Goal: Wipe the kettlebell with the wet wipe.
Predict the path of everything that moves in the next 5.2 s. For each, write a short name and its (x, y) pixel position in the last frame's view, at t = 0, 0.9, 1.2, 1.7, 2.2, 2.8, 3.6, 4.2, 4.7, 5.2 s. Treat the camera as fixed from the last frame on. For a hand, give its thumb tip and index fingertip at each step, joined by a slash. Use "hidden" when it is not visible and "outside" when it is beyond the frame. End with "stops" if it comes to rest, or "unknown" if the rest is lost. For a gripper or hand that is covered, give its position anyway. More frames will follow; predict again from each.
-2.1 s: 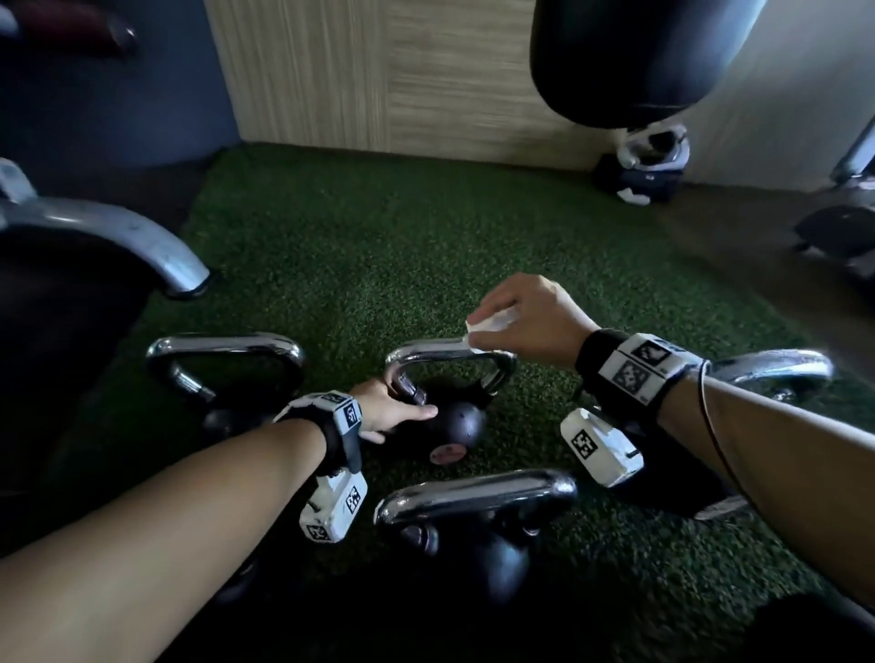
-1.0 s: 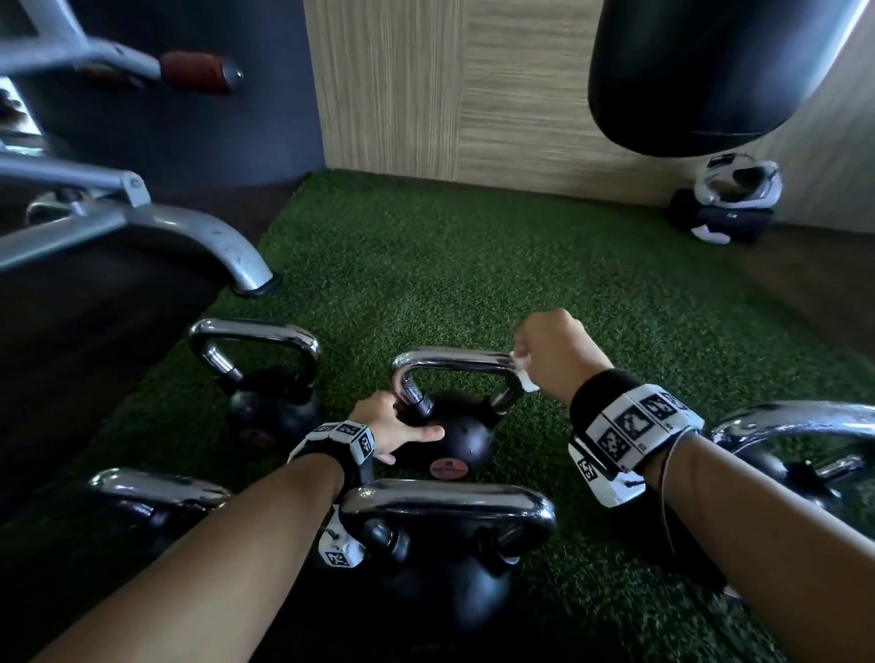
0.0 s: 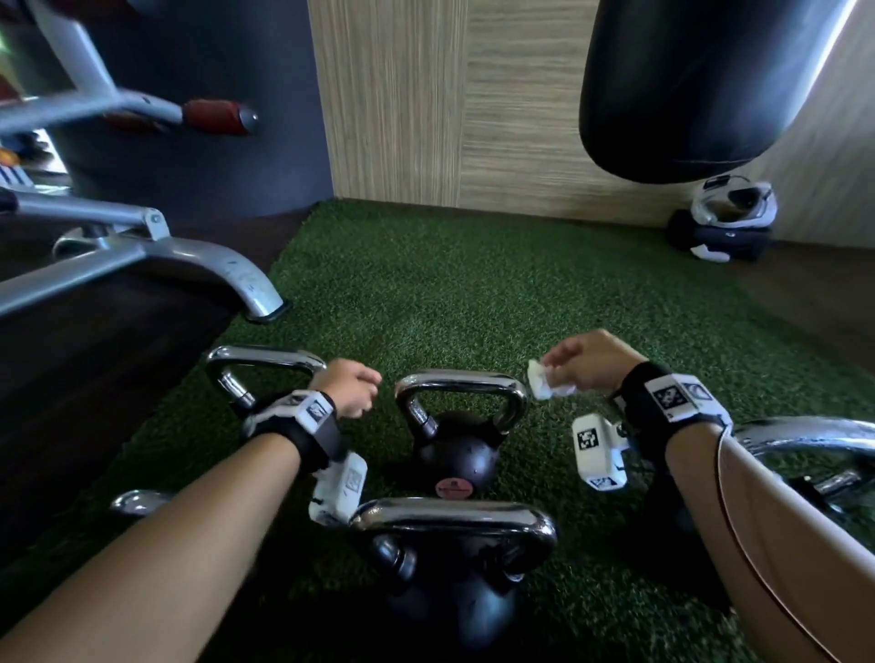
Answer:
white wet wipe: (544, 381) (461, 326) (475, 386) (418, 372) (394, 384) (400, 433) (445, 398) (445, 390) (448, 371) (438, 435)
left hand: (368, 396)/(380, 393) (464, 325)/(467, 323) (472, 386)/(467, 390) (418, 365)/(429, 365) (385, 377)/(393, 376) (406, 431)/(404, 439) (447, 379)/(446, 398) (453, 369)/(453, 374) (453, 370)/(455, 358) (443, 430)/(444, 418)
right hand: (550, 384)/(543, 374) (537, 331)/(527, 324) (509, 462)/(503, 438) (479, 441)/(493, 433) (480, 444)/(491, 436) (481, 443)/(492, 432) (489, 455)/(474, 450) (466, 443)/(470, 418) stops

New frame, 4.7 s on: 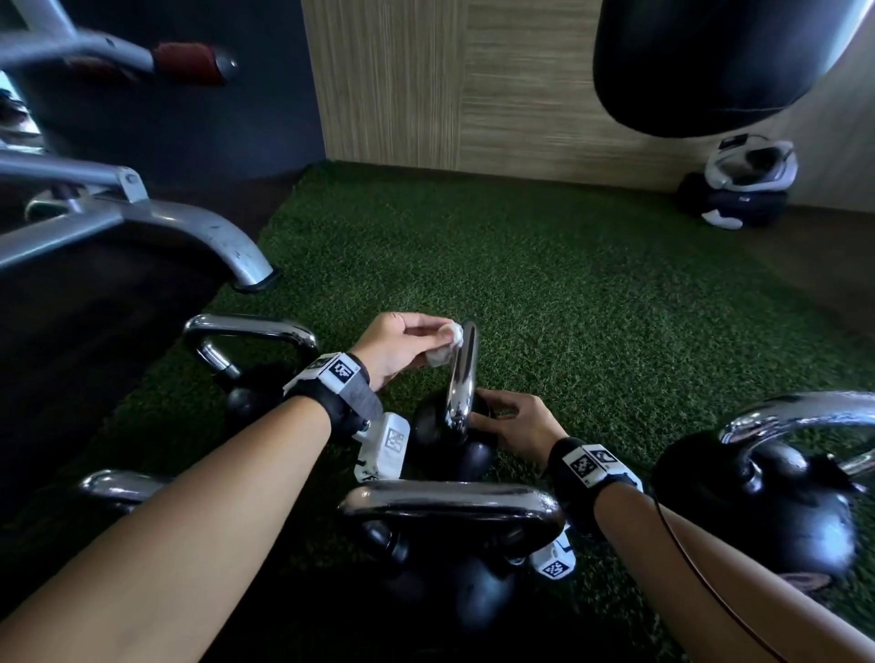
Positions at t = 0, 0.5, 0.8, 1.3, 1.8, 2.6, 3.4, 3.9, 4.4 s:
white wet wipe: (446, 342) (434, 410) (426, 435) (418, 416) (445, 299) (482, 366) (485, 336) (473, 314) (446, 361)
left hand: (451, 340)/(453, 327) (440, 405)/(440, 392) (442, 442)/(440, 423) (421, 418)/(426, 410) (462, 289)/(439, 294) (475, 470)/(481, 424) (466, 435)/(454, 436) (465, 420)/(449, 427) (459, 419)/(442, 421)
right hand: (460, 420)/(468, 397) (463, 419)/(466, 397) (460, 420)/(467, 399) (471, 387)/(476, 365) (446, 315)/(448, 274) (475, 365)/(475, 369) (486, 330)/(478, 324) (475, 323)/(469, 313) (449, 361)/(444, 346)

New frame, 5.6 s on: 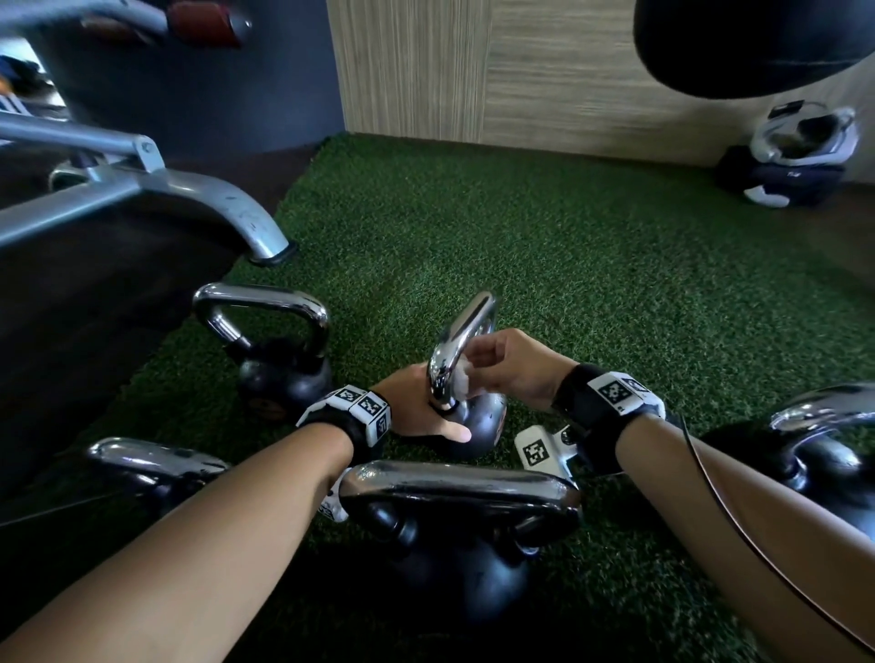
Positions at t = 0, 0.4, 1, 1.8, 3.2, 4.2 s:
white wet wipe: (462, 377) (475, 352) (491, 330) (492, 348) (536, 319) (514, 469)
black kettlebell with chrome handle: (465, 388) (464, 392) (465, 389) (464, 393) (480, 396) (341, 547)
left hand: (468, 436)/(455, 417) (469, 442)/(449, 421) (477, 446)/(471, 414) (432, 407)/(431, 402) (364, 364)/(413, 339) (436, 596)/(436, 480)
right hand: (457, 382)/(450, 372) (472, 358)/(466, 347) (490, 322)/(502, 316) (484, 357)/(502, 344) (538, 333)/(528, 334) (502, 478)/(491, 460)

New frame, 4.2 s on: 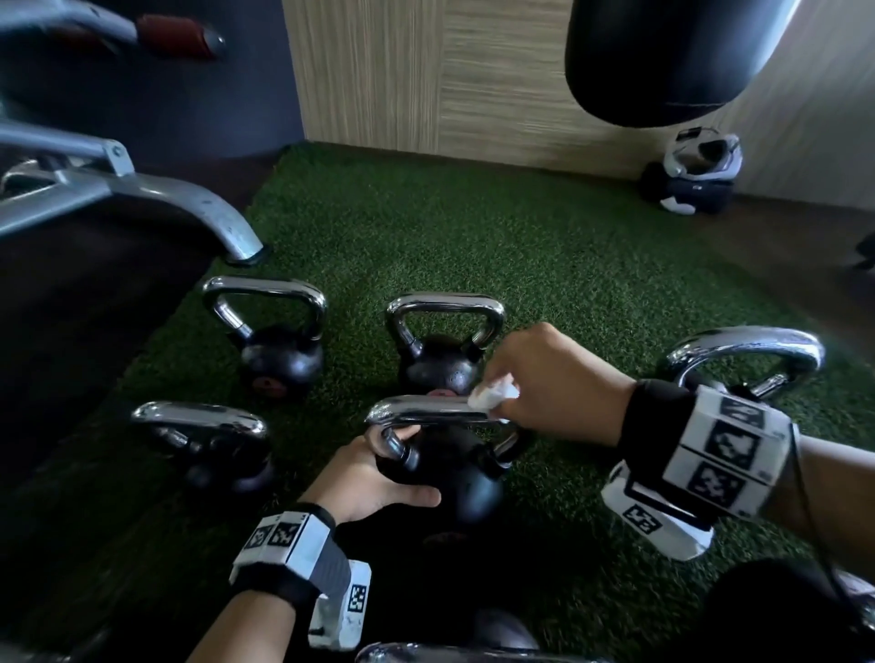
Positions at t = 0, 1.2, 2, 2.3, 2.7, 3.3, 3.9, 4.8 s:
white wet wipe: (494, 394) (523, 463) (463, 355) (463, 369) (475, 408) (372, 404) (367, 454) (424, 395)
left hand: (437, 503)/(428, 427) (441, 501)/(420, 429) (457, 324)/(473, 337) (460, 359)/(470, 341) (468, 402)/(481, 381) (359, 403)/(373, 380) (361, 454)/(385, 438) (425, 394)/(413, 421)
right hand: (485, 400)/(477, 390) (525, 476)/(516, 461) (469, 366)/(489, 339) (491, 373)/(523, 342) (490, 487)/(496, 442) (475, 478)/(487, 454) (475, 478)/(486, 453) (485, 509)/(462, 509)

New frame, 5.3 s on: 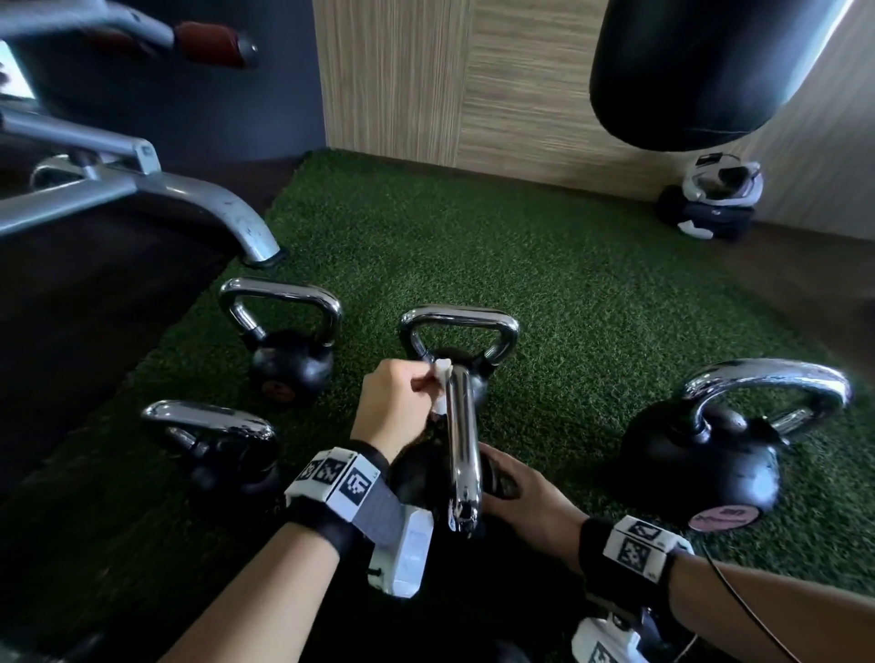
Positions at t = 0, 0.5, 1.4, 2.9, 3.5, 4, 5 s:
white wet wipe: (440, 383) (448, 396) (434, 531) (496, 378) (476, 416) (478, 406) (447, 382)
black kettlebell with chrome handle: (450, 468) (454, 471) (456, 468) (454, 474) (457, 469) (454, 459) (442, 446)
left hand: (435, 386)/(434, 403) (445, 399)/(444, 382) (446, 528)/(455, 514) (402, 385)/(422, 391) (481, 532)/(447, 440) (475, 516)/(459, 425) (458, 492)/(457, 428)
right hand: (460, 499)/(470, 445) (462, 497)/(470, 445) (464, 497)/(470, 445) (495, 387)/(497, 371) (460, 424)/(465, 420) (475, 412)/(482, 405) (464, 393)/(456, 372)

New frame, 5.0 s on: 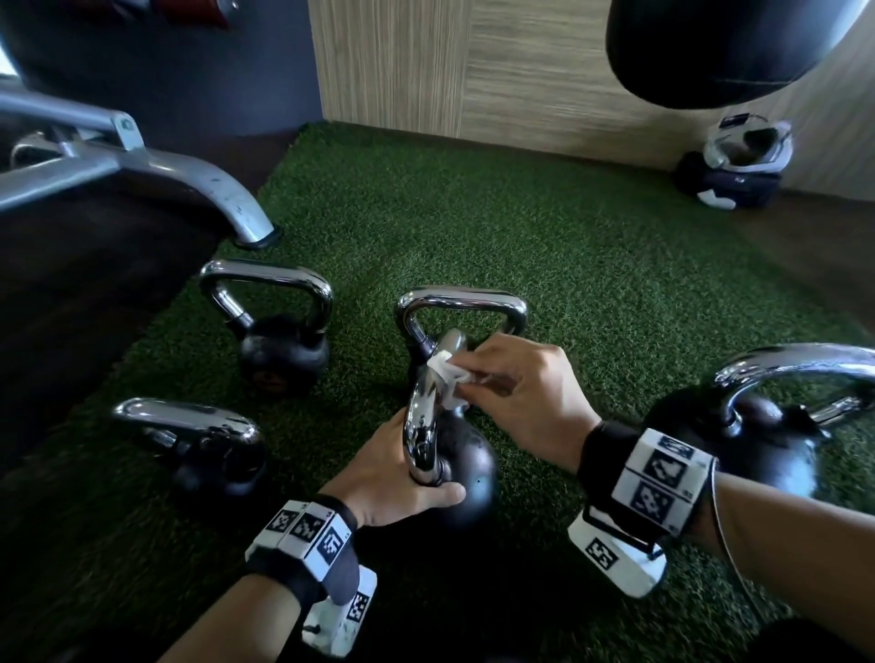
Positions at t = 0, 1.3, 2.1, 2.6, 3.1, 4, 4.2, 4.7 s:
white wet wipe: (447, 373) (443, 468) (447, 464) (463, 431) (471, 409) (472, 435) (500, 413) (490, 438)
black kettlebell with chrome handle: (442, 444) (442, 451) (442, 475) stops
left hand: (460, 493)/(459, 423) (462, 508)/(464, 437) (458, 543)/(461, 434) (462, 546)/(457, 423) (455, 546)/(444, 427) (460, 547)/(454, 429) (455, 557)/(461, 450) (431, 531)/(383, 527)
right hand: (465, 386)/(457, 362) (442, 467)/(428, 461) (448, 469)/(425, 455) (463, 441)/(449, 428) (461, 407)/(468, 412) (470, 439)/(495, 438) (498, 414)/(503, 400) (441, 446)/(442, 398)

